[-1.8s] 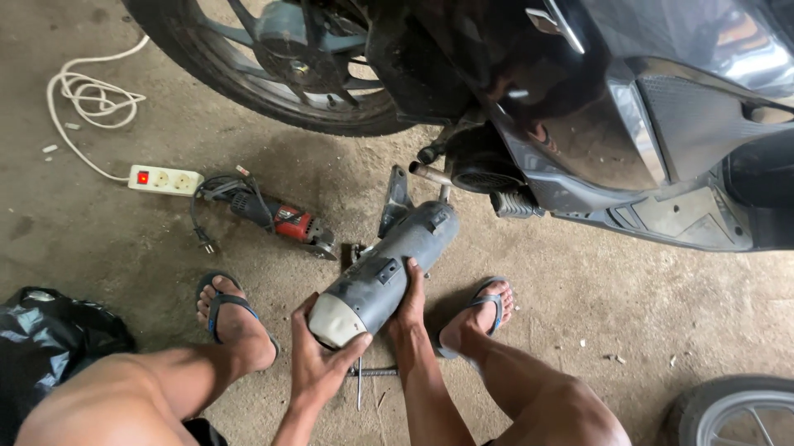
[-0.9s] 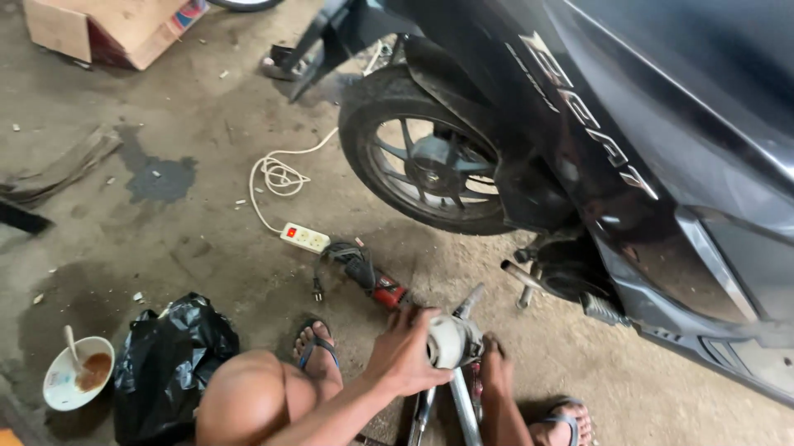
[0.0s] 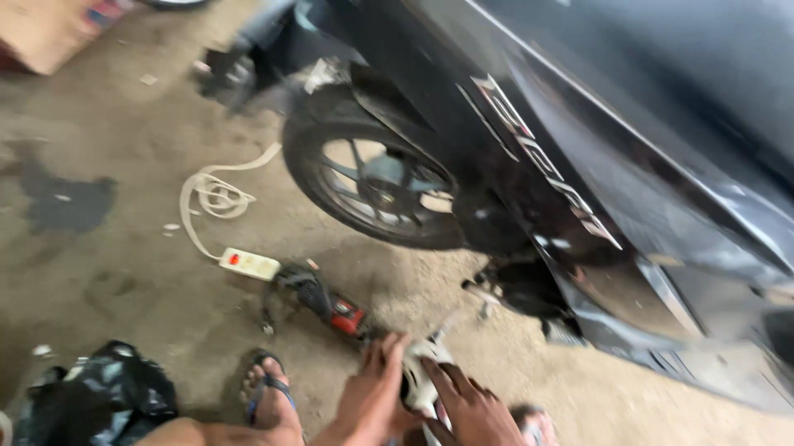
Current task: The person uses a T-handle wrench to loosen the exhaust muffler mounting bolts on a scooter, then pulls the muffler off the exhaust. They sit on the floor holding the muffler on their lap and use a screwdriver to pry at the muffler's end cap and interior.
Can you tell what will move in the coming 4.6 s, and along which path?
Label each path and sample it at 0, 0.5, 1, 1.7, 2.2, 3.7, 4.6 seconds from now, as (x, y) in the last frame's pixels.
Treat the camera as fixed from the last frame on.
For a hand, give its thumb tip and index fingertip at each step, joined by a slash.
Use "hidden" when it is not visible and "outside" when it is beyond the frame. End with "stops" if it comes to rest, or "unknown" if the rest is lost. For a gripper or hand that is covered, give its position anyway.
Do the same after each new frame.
gray exhaust muffler with pale end cap: (424, 373) (422, 367) (426, 374) (428, 392) (422, 393) (414, 367) (408, 362)
left hand: (419, 416)/(405, 337) (426, 410)/(404, 339) (423, 414)/(409, 341) (426, 427)/(432, 364) (400, 442)/(419, 366) (398, 412)/(380, 334) (395, 411)/(366, 323)
right hand: (432, 419)/(429, 360) (440, 395)/(448, 343) (449, 404)/(451, 351) (449, 419)/(446, 384) (456, 421)/(441, 398) (485, 409)/(483, 371) (433, 438)/(433, 391)

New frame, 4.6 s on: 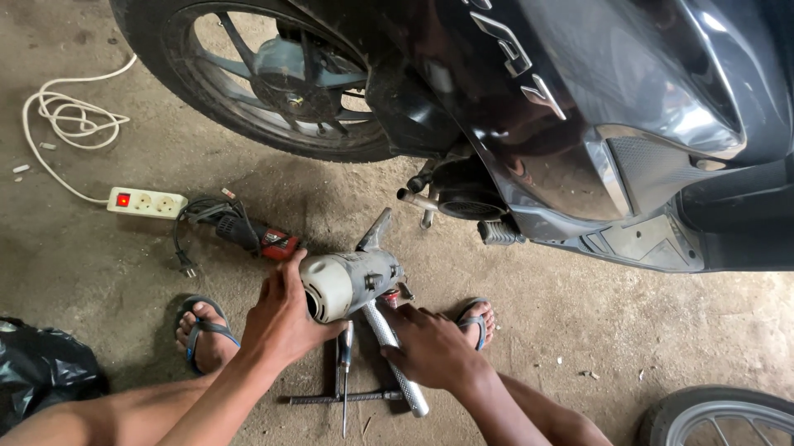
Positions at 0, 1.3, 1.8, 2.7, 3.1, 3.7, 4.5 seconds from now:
gray exhaust muffler with pale end cap: (351, 280) (362, 289) (366, 299) (366, 305) (369, 300) (373, 302) (374, 304)
left hand: (344, 329)/(298, 248) (343, 340)/(325, 260) (338, 353)/(341, 274) (351, 353)/(350, 275) (351, 351)/(355, 274) (376, 353)/(359, 262) (372, 345)/(364, 269)
right hand: (385, 347)/(380, 304) (367, 349)/(372, 313) (380, 342)/(386, 300) (371, 348)/(371, 288) (368, 348)/(371, 283) (384, 341)/(387, 283) (376, 346)/(374, 282)

